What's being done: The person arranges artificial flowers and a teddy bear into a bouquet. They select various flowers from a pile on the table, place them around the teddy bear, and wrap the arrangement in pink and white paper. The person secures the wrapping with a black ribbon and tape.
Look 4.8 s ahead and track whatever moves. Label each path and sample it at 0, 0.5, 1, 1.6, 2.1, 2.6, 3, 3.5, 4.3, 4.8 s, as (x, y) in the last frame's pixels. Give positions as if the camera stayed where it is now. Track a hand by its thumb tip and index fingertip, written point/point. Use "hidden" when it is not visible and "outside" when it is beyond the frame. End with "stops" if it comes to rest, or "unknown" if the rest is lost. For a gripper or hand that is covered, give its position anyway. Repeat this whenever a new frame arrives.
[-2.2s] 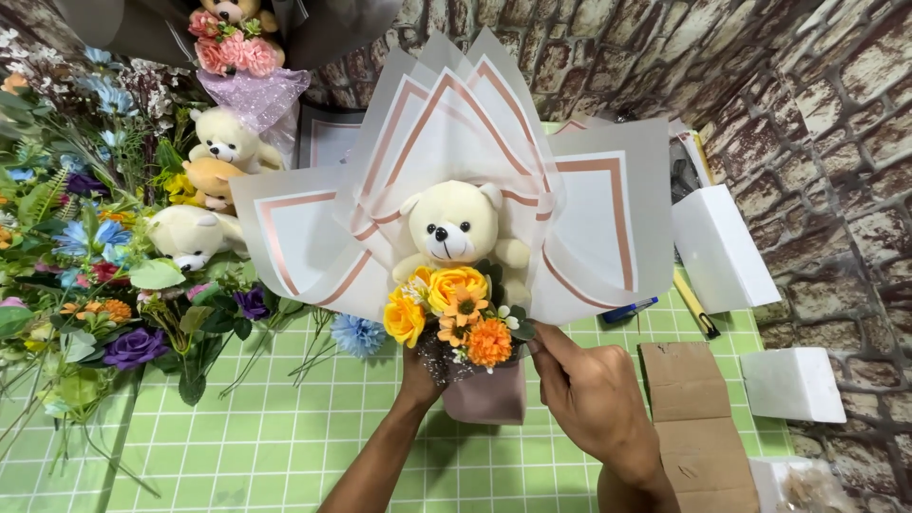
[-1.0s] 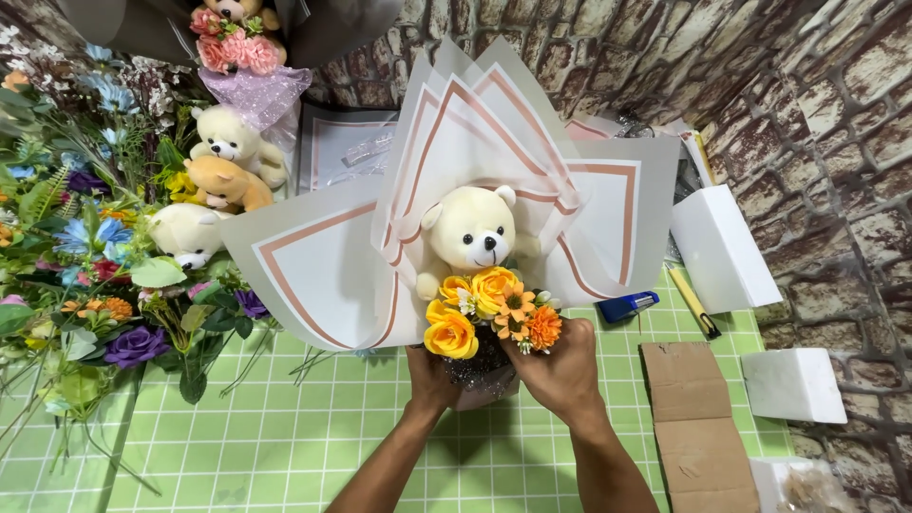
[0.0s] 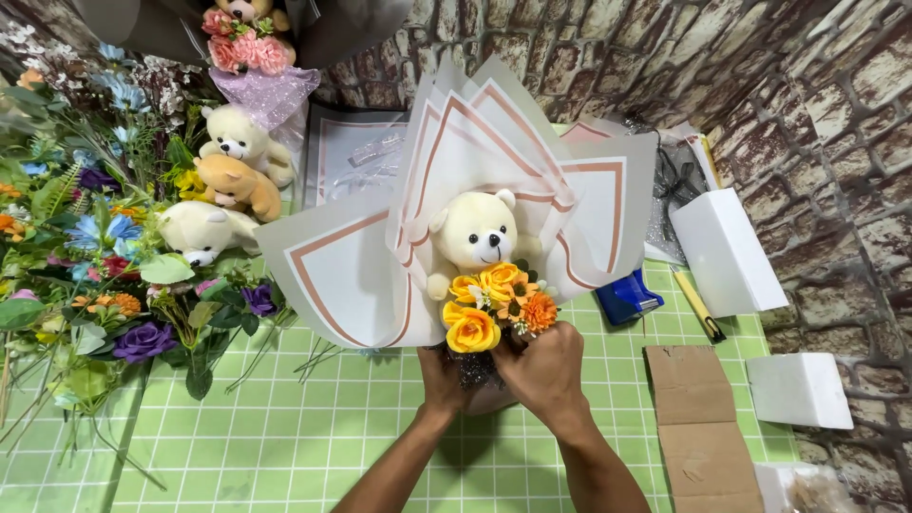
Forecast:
teddy bear and flower bouquet in pink and white wrap: (483, 275) (484, 270) (474, 255) (490, 258) (479, 250) (463, 239) (472, 243) (477, 248) (481, 253) (473, 243)
left hand: (465, 327)/(465, 302) (472, 317)/(478, 296) (456, 309)/(461, 290) (457, 316)/(458, 285) (440, 304)/(451, 275) (431, 300)/(447, 277) (433, 300)/(450, 279) (433, 307)/(446, 280) stops
right hand: (489, 320)/(530, 365) (487, 316)/(509, 357) (493, 403)/(500, 384) (518, 312)/(526, 310) (542, 293)/(550, 285) (544, 289)/(561, 255) (534, 301)/(515, 285) (543, 303)/(538, 290) (550, 311)/(548, 302) (538, 311)/(545, 312)

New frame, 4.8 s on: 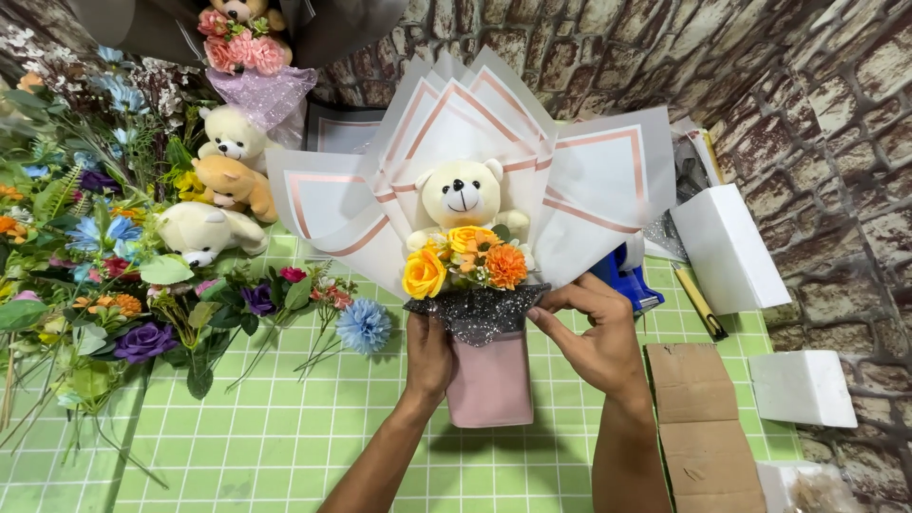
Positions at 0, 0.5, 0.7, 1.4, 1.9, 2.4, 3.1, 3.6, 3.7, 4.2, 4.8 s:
teddy bear and flower bouquet in pink and white wrap: (469, 241) (464, 238) (465, 239) (460, 240) (471, 249) (458, 232) (515, 214) stops
left hand: (433, 307)/(447, 279) (436, 300)/(453, 275) (435, 301)/(450, 272) (430, 308)/(450, 279) (451, 307)/(465, 279) (428, 295)/(441, 267) (446, 301)/(449, 267) (450, 293)/(456, 289) (447, 287)/(453, 291) (446, 286)/(403, 263) (465, 304)/(477, 280)
right hand: (534, 309)/(541, 310) (537, 288)/(590, 263) (528, 288)/(539, 268) (539, 290)/(540, 272) (535, 290)/(544, 281) (496, 327)/(518, 258) (542, 290)/(605, 237) (541, 295)/(595, 236) (543, 299)/(591, 239) (542, 300)/(594, 235) (543, 300)/(600, 239)

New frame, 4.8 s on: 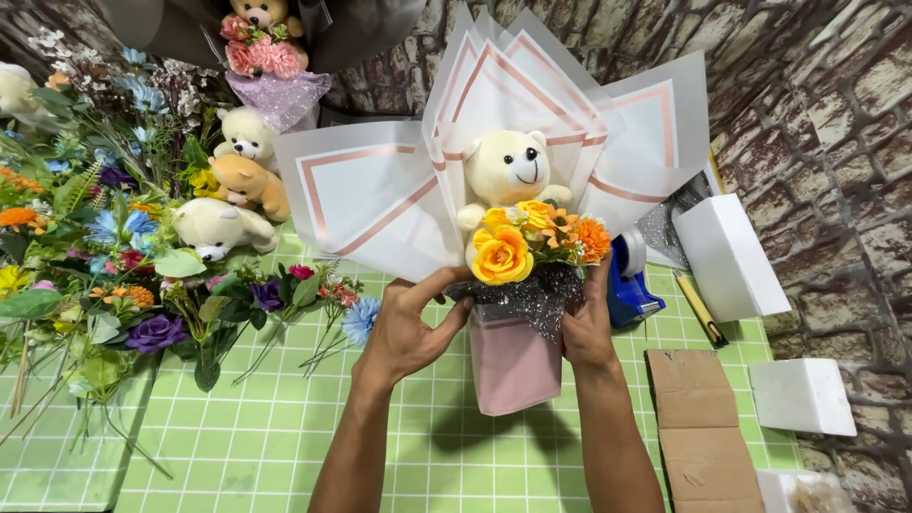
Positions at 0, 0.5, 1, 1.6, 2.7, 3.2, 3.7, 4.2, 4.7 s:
teddy bear and flower bouquet in pink and white wrap: (520, 221) (514, 226) (508, 226) (512, 224) (499, 233) (493, 248) (492, 259) stops
left hand: (472, 302)/(484, 279) (458, 306)/(462, 290) (456, 296)/(440, 296) (452, 288)/(465, 276) (476, 308)/(456, 241) (489, 313)/(457, 258) (497, 318)/(433, 247) (489, 310)/(465, 264) (494, 316)/(495, 314)
right hand: (547, 303)/(604, 244) (546, 305)/(599, 242) (544, 310)/(590, 242) (541, 314)/(602, 252) (520, 305)/(528, 246) (511, 308)/(536, 250) (502, 314)/(544, 251) (514, 309)/(563, 258) (509, 312)/(508, 314)

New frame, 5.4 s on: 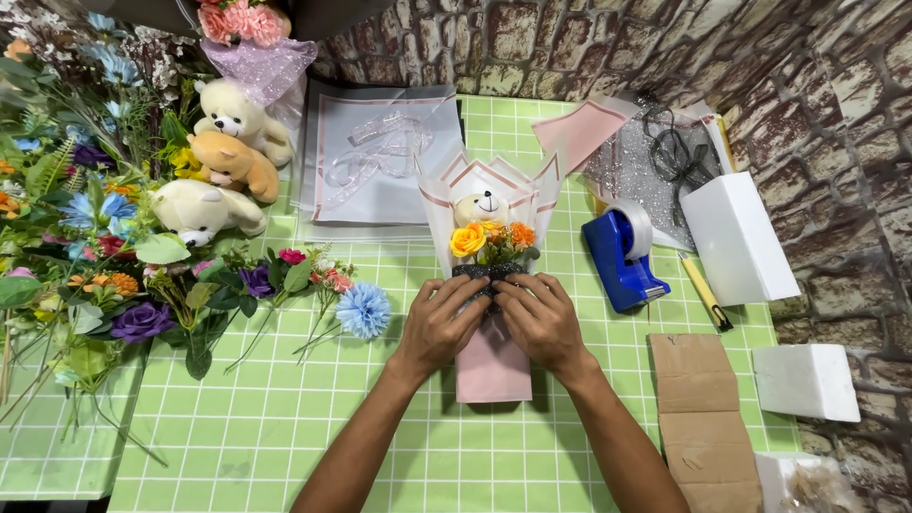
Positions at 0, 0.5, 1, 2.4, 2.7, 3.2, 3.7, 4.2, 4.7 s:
left hand: (485, 303)/(488, 301) (487, 304)/(480, 304) (493, 306)/(488, 294) (491, 317)/(496, 290) (491, 317)/(498, 299) (499, 339)/(499, 304) (492, 347)/(474, 325) (480, 335)/(478, 301) (477, 288)/(476, 282)
right hand: (501, 299)/(497, 300) (505, 303)/(499, 301) (513, 287)/(504, 286) (500, 323)/(500, 304) (502, 322)/(501, 299) (515, 333)/(506, 304) (525, 344)/(520, 322) (526, 359)/(506, 320) (510, 306)/(516, 291)

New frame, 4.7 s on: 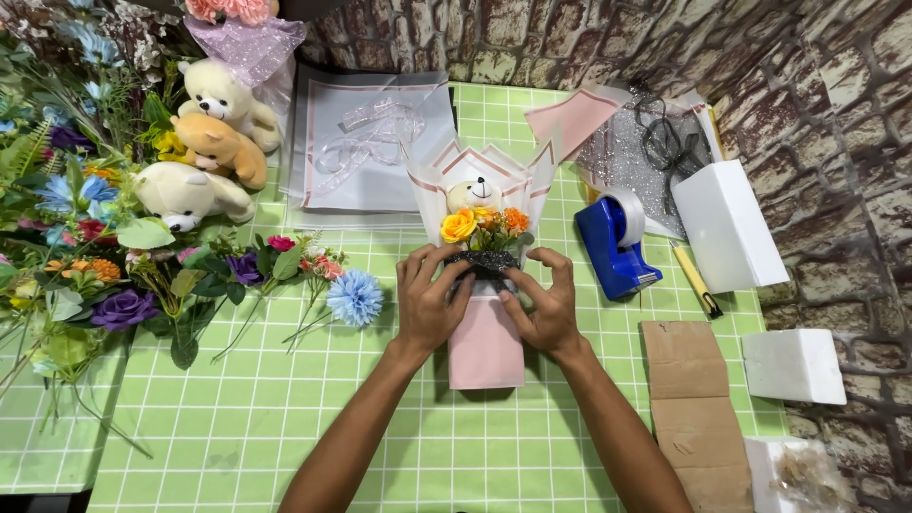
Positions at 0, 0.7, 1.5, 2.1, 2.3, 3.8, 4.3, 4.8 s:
left hand: (471, 273)/(470, 267) (467, 248)/(469, 244) (468, 241)/(463, 240) (469, 256)/(472, 253) (465, 255)/(475, 246) (480, 260)/(479, 220) stops
right hand: (504, 292)/(510, 277) (513, 247)/(502, 240) (510, 239)/(507, 235) (527, 238)/(527, 233) (516, 267)/(503, 261) (500, 267)/(487, 219) stops

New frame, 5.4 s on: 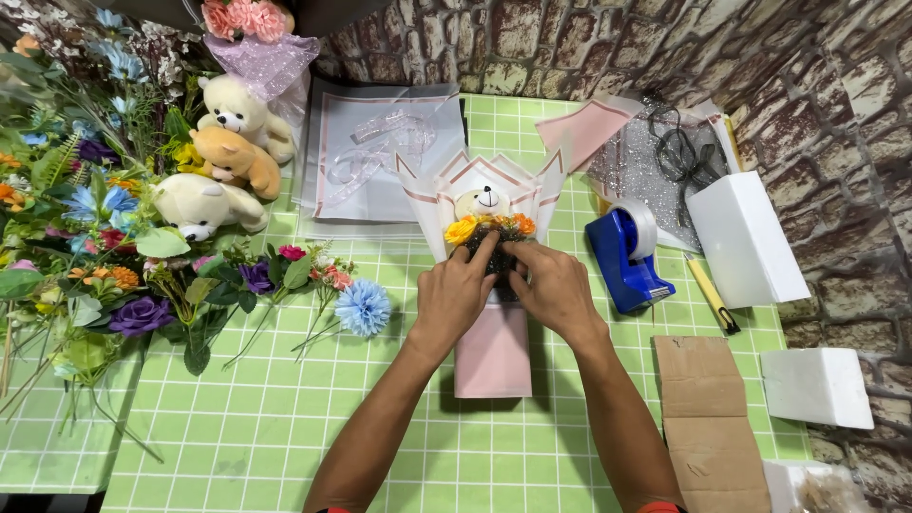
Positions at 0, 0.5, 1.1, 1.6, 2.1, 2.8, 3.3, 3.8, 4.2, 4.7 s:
left hand: (490, 279)/(495, 232) (484, 271)/(486, 254) (485, 279)/(489, 232) (486, 279)/(486, 239) (486, 279)/(481, 265) (487, 254)/(494, 232) (463, 271)/(414, 231) (500, 293)/(451, 241) (503, 306)/(446, 240) (498, 319)/(442, 254)
right hand: (518, 273)/(503, 251) (512, 282)/(500, 256) (515, 286)/(501, 231) (514, 283)/(500, 230) (502, 291)/(492, 255) (504, 280)/(499, 233) (565, 244)/(591, 209) (495, 292)/(538, 234) (532, 276)/(560, 229) (544, 280)/(558, 237)

